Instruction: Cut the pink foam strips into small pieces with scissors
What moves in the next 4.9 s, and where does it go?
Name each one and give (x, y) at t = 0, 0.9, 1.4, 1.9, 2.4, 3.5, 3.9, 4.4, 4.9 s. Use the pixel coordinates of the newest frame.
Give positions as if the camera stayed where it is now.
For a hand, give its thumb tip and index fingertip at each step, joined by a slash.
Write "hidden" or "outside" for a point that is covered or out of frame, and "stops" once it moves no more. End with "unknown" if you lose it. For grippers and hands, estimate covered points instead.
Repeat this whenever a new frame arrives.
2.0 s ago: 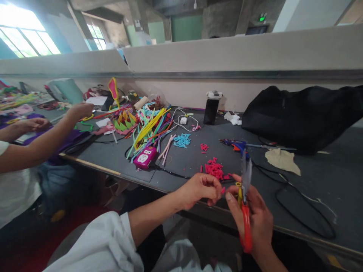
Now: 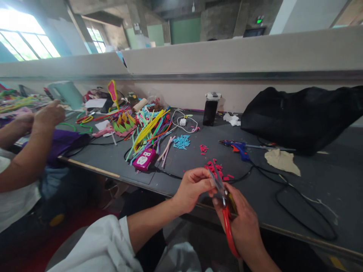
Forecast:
red and yellow handled scissors: (223, 202) (226, 205) (246, 204) (249, 199) (244, 200) (222, 201) (223, 202) (231, 203) (240, 193)
small pink foam piece: (216, 181) (218, 182) (222, 192) (226, 197) (223, 190) (213, 180) (213, 182) (211, 177) (201, 148)
left hand: (218, 182)/(215, 183) (218, 183)/(215, 185) (222, 196)/(221, 196) (223, 198)/(224, 199) (222, 195)/(221, 195) (216, 184)/(211, 182) (216, 185)/(211, 182) (212, 178)/(209, 178) (199, 151)/(201, 150)
right hand: (216, 200)/(221, 184) (219, 201)/(222, 189) (231, 196)/(233, 181) (233, 193)/(234, 186) (231, 195)/(231, 185) (219, 201)/(220, 187) (219, 200)/(221, 187) (222, 197)/(223, 188) (231, 190)/(231, 181)

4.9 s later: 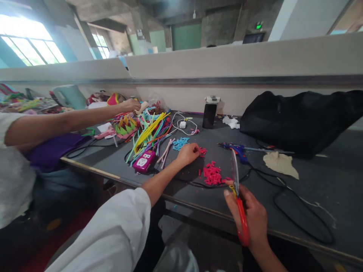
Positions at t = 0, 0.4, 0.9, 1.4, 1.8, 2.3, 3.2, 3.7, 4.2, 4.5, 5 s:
red and yellow handled scissors: (237, 194) (233, 194) (232, 190) (232, 191) (223, 192) (223, 193) (223, 194) (224, 194) (238, 194) (232, 196) (242, 195)
small pink foam piece: hidden hidden hidden (208, 170) (211, 169) (210, 170) (210, 171) (211, 171) (218, 191) (221, 198) (226, 197)
left hand: (198, 153)/(201, 152) (196, 160)/(200, 160) (197, 172)/(202, 174) (208, 174)/(208, 173) (209, 168)/(208, 168) (213, 171)/(209, 172) (211, 174)/(207, 173) (211, 172)/(208, 172) (219, 198)/(218, 195) (219, 205)/(219, 204) (222, 203)/(222, 204)
right hand: (228, 191)/(228, 182) (224, 196)/(226, 184) (228, 212)/(225, 192) (224, 198)/(229, 181) (222, 199)/(224, 178) (223, 200)/(223, 180) (223, 200)/(223, 182) (226, 200)/(223, 185) (227, 195)/(233, 181) (225, 195)/(228, 182) (230, 193)/(236, 183)

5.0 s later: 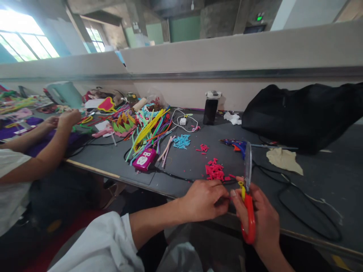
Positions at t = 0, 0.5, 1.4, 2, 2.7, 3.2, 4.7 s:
red and yellow handled scissors: (247, 194) (229, 195) (226, 196) (228, 199) (242, 201) (247, 197) (228, 199)
small pink foam piece: (230, 196) (216, 173) (217, 172) (216, 174) (226, 198) (229, 199) (221, 177)
left hand: (226, 203)/(226, 204) (216, 172)/(215, 173) (217, 172)/(216, 175) (216, 173)/(216, 174) (227, 210)/(225, 207) (227, 204)/(227, 206) (222, 177)/(220, 179)
right hand: (235, 192)/(240, 181) (221, 198)/(228, 182) (218, 199)/(225, 184) (219, 199)/(225, 186) (231, 197)/(232, 187) (234, 194)/(237, 184) (219, 200)/(228, 185)

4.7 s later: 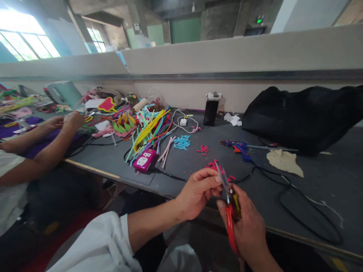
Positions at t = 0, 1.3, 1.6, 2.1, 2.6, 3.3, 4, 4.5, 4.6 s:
red and yellow handled scissors: (229, 201) (229, 203) (230, 204) (239, 200) (249, 196) (247, 190) (233, 191) stops
small pink foam piece: (222, 178) (224, 182) (224, 183) (209, 162) (201, 150) hidden hidden hidden hidden
left hand: (223, 179)/(221, 181) (225, 183)/(222, 184) (225, 185)/(222, 186) (210, 164)/(209, 166) (198, 149)/(198, 150) (214, 160)/(217, 162) (222, 165)/(219, 165) stops

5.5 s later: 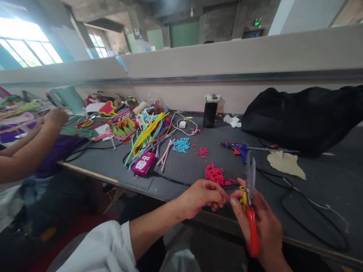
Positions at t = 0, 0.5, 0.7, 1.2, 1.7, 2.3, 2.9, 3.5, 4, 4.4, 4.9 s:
red and yellow handled scissors: (249, 206) (252, 201) (251, 201) (229, 198) (229, 200) (229, 201) (228, 202) (228, 201) (253, 204) (250, 203) (253, 204)
small pink foam piece: (227, 198) (231, 200) (230, 198) (215, 173) (215, 173) (215, 174) (215, 174) (215, 176) (229, 198) (230, 201) (228, 198)
left hand: (226, 202)/(227, 201) (230, 203)/(232, 206) (228, 200)/(231, 204) (214, 173)/(214, 176) (215, 173)/(213, 176) (216, 174)/(215, 176) (215, 175)/(215, 177) (216, 175)/(215, 179) (228, 200)/(227, 201) (230, 205)/(231, 207) (227, 201)/(228, 202)
right hand: (235, 199)/(238, 183) (237, 197)/(240, 186) (237, 199)/(238, 187) (223, 201)/(228, 185) (225, 203)/(227, 188) (227, 204)/(228, 189) (225, 205)/(228, 189) (227, 205)/(227, 190) (236, 199)/(236, 191) (236, 200)/(236, 189) (239, 199)/(242, 186)

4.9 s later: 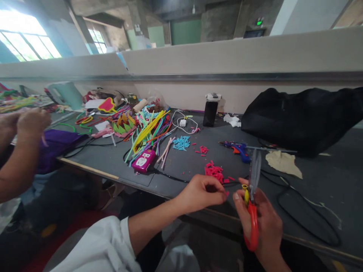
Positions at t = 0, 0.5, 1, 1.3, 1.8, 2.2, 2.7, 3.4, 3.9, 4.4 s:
red and yellow handled scissors: (251, 200) (226, 196) (227, 198) (227, 198) (230, 199) (240, 197) (246, 193) (241, 192) (236, 194) (229, 195)
small pink foam piece: (227, 194) (212, 170) (214, 174) (214, 173) (211, 172) (204, 158) (202, 149) hidden hidden hidden
small pink foam piece: hidden hidden hidden hidden hidden hidden hidden hidden (213, 156) (214, 165)
left hand: (226, 197)/(227, 198) (213, 171)/(210, 173) (216, 174)/(213, 174) (216, 174)/(213, 175) (213, 173)/(211, 173) (204, 160)/(203, 163) (200, 148)/(201, 149) (211, 163)/(212, 165) (212, 157)/(212, 160) (216, 166)/(213, 168)
right hand: (237, 196)/(241, 183) (226, 202)/(226, 185) (229, 204)/(226, 188) (229, 204)/(226, 188) (227, 202)/(228, 190) (231, 197)/(231, 188) (237, 193)/(236, 182) (231, 192)/(233, 182) (231, 196)/(236, 183) (229, 199)/(229, 183)

